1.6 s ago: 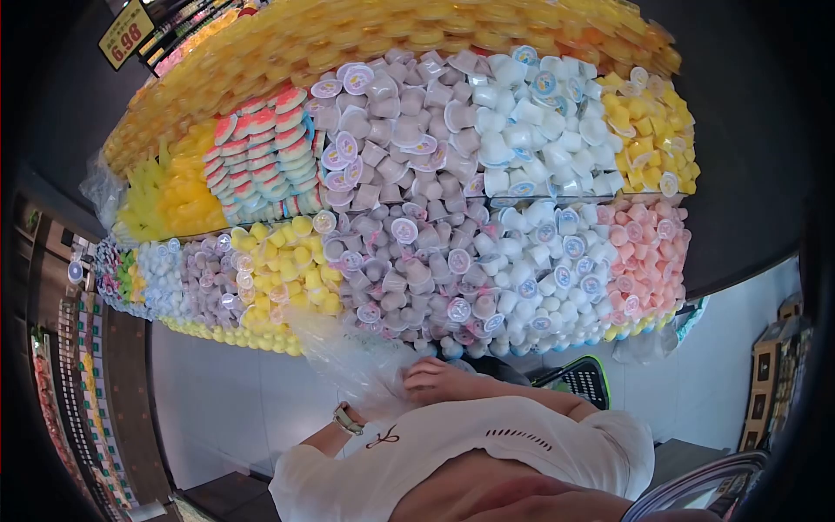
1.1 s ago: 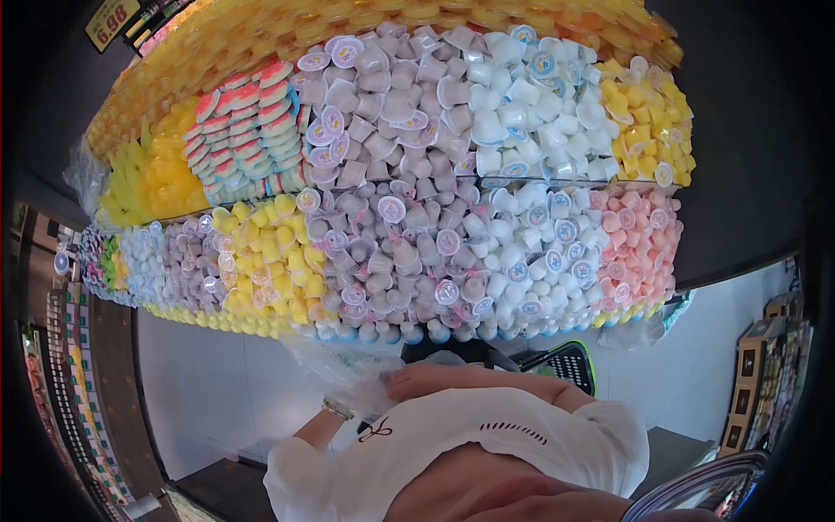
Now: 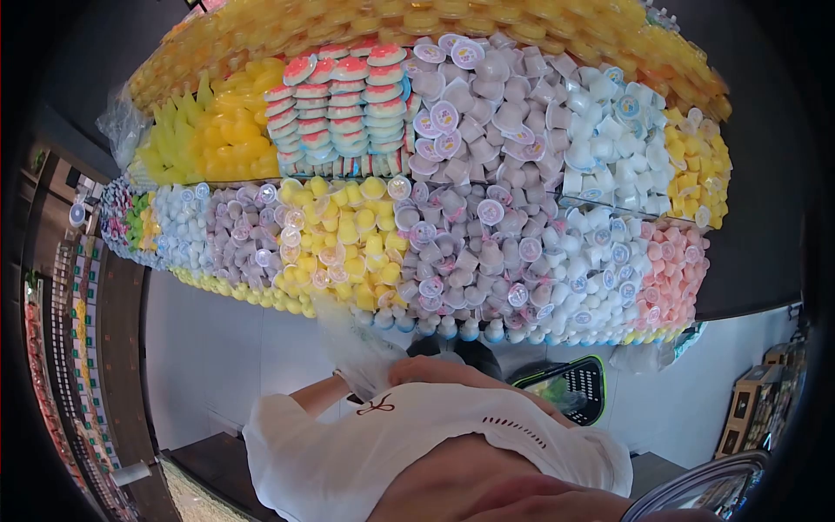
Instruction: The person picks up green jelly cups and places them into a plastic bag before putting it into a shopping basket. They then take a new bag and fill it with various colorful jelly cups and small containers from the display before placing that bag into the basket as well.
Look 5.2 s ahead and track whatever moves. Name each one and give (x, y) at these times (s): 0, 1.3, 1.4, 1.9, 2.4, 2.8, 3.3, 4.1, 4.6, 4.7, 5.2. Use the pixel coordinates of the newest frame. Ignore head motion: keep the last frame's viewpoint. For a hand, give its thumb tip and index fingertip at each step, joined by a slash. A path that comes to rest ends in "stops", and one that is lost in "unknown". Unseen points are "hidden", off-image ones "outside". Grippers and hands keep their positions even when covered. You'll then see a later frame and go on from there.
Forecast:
clear plastic bag: (357, 347) (359, 350) (360, 352) (383, 333) (402, 329) (450, 290) (471, 284) (456, 292) (448, 297) (448, 298) (420, 306)
left hand: (394, 381)/(399, 371) (376, 389)/(380, 382) (389, 386)/(391, 378) (404, 376)/(408, 366) (401, 378)/(407, 368) (400, 378)/(407, 359) (401, 386)/(396, 378) (388, 360)/(384, 359) (403, 364)/(405, 362) (402, 365)/(404, 362) (384, 359)/(386, 357)
right hand: (403, 398)/(399, 391) (404, 401)/(397, 386) (406, 397)/(398, 386) (433, 366)/(423, 358) (451, 341)/(445, 333) (508, 316)/(507, 315) (526, 316)/(524, 314) (511, 318)/(516, 316) (504, 327)/(507, 321) (504, 329)/(507, 323) (475, 333)/(479, 328)

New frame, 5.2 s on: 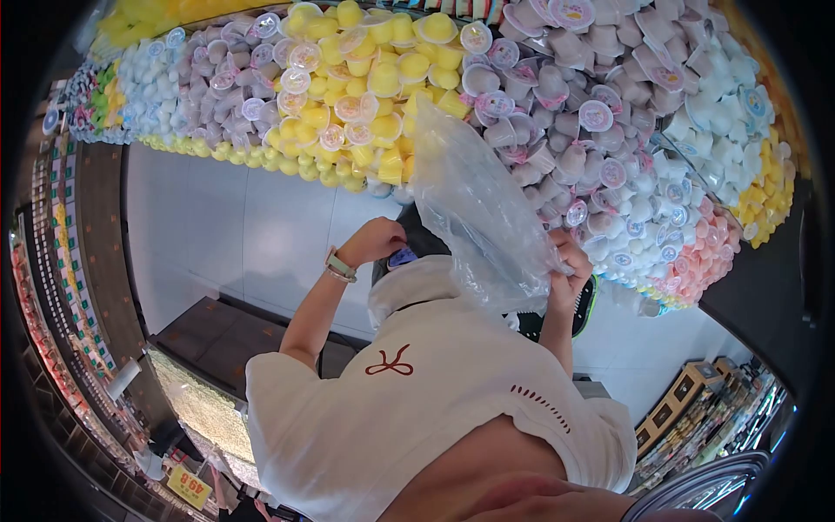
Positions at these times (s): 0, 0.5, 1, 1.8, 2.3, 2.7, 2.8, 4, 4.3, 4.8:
clear plastic bag: (480, 209) (500, 204) (502, 195) (536, 142) (454, 134) (535, 214) (551, 258) (351, 100) (383, 84) (390, 107)
left hand: (401, 247)/(402, 244) (389, 225)/(389, 222) (408, 202)/(404, 201) (406, 141)/(397, 122) (467, 183)/(474, 175) (449, 268)/(454, 259) (448, 293)/(458, 284) (225, 203)/(261, 139) (289, 157)/(308, 108) (327, 166)/(326, 119)
right hand: (546, 269)/(550, 261) (547, 273)/(550, 269) (549, 278)/(558, 269) (594, 261)/(607, 262) (528, 256)/(547, 236) (495, 309)/(498, 275) (471, 301)/(463, 267) unknown

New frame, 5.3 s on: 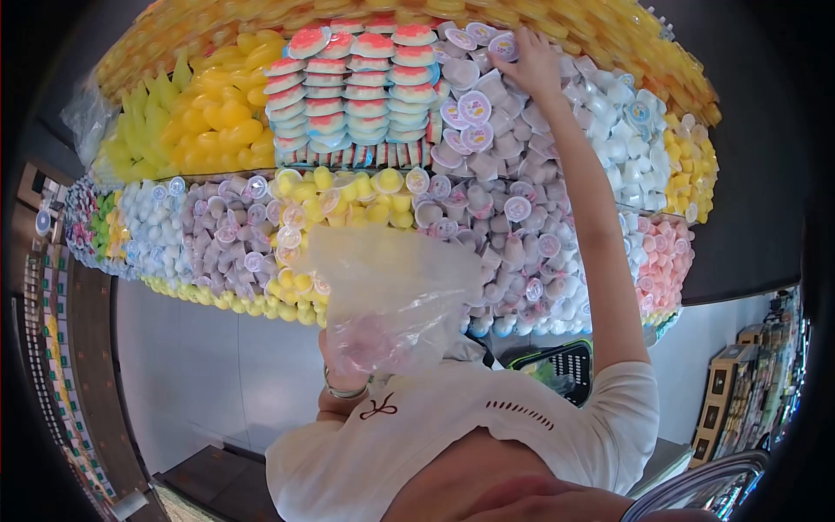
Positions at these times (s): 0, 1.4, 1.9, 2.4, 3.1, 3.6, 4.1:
clear plastic bag: (391, 298) (472, 349) (517, 415) (475, 385) (485, 411) (476, 423) (460, 389)
left hand: (331, 351)/(370, 332) (518, 451)/(495, 452) (500, 477)/(498, 474) (429, 361)/(445, 357) (479, 458)/(497, 432) (451, 466)/(456, 457) (430, 431)/(436, 424)
right hand: (491, 55)/(514, 35) (451, 384)/(438, 355) (475, 424)/(476, 390) (486, 435)/(485, 402) (468, 459)/(465, 443) (469, 455)/(463, 430) (480, 401)/(492, 349)

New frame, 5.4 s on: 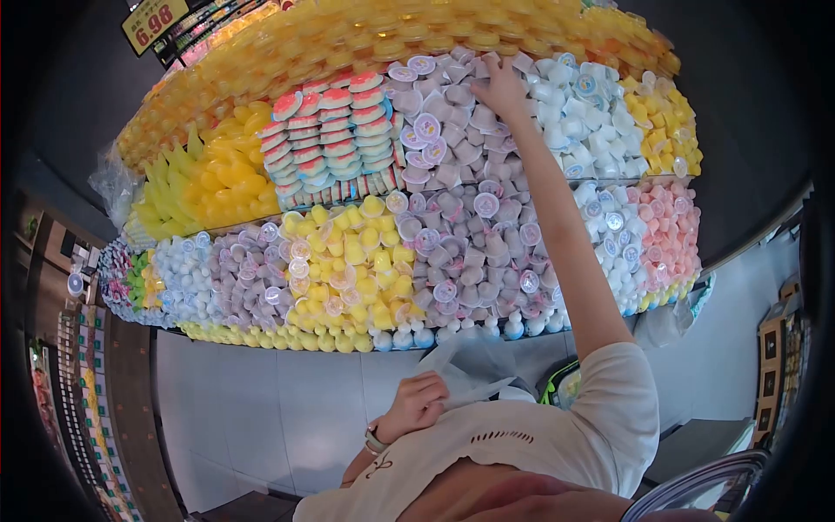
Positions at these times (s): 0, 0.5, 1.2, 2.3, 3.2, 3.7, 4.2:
clear plastic bag: (470, 369) (467, 353) (461, 359) (458, 382) (475, 373) (477, 371) (465, 358)
purple jelly cup: (481, 68) (484, 64) (488, 370) (459, 382) (459, 375) (453, 384) (441, 376)
left hand: (439, 401)/(440, 397) (439, 381)/(444, 379) (454, 390)/(469, 379) (439, 402)/(414, 397) (441, 410)/(421, 404) (446, 418)/(425, 414) (440, 413)/(417, 403)
right hand: (473, 87)/(487, 56) (477, 76)/(485, 49) (471, 371)/(446, 374) (459, 382)/(441, 370) (519, 321)/(484, 260) (507, 70)/(528, 58) (463, 75)/(470, 48)

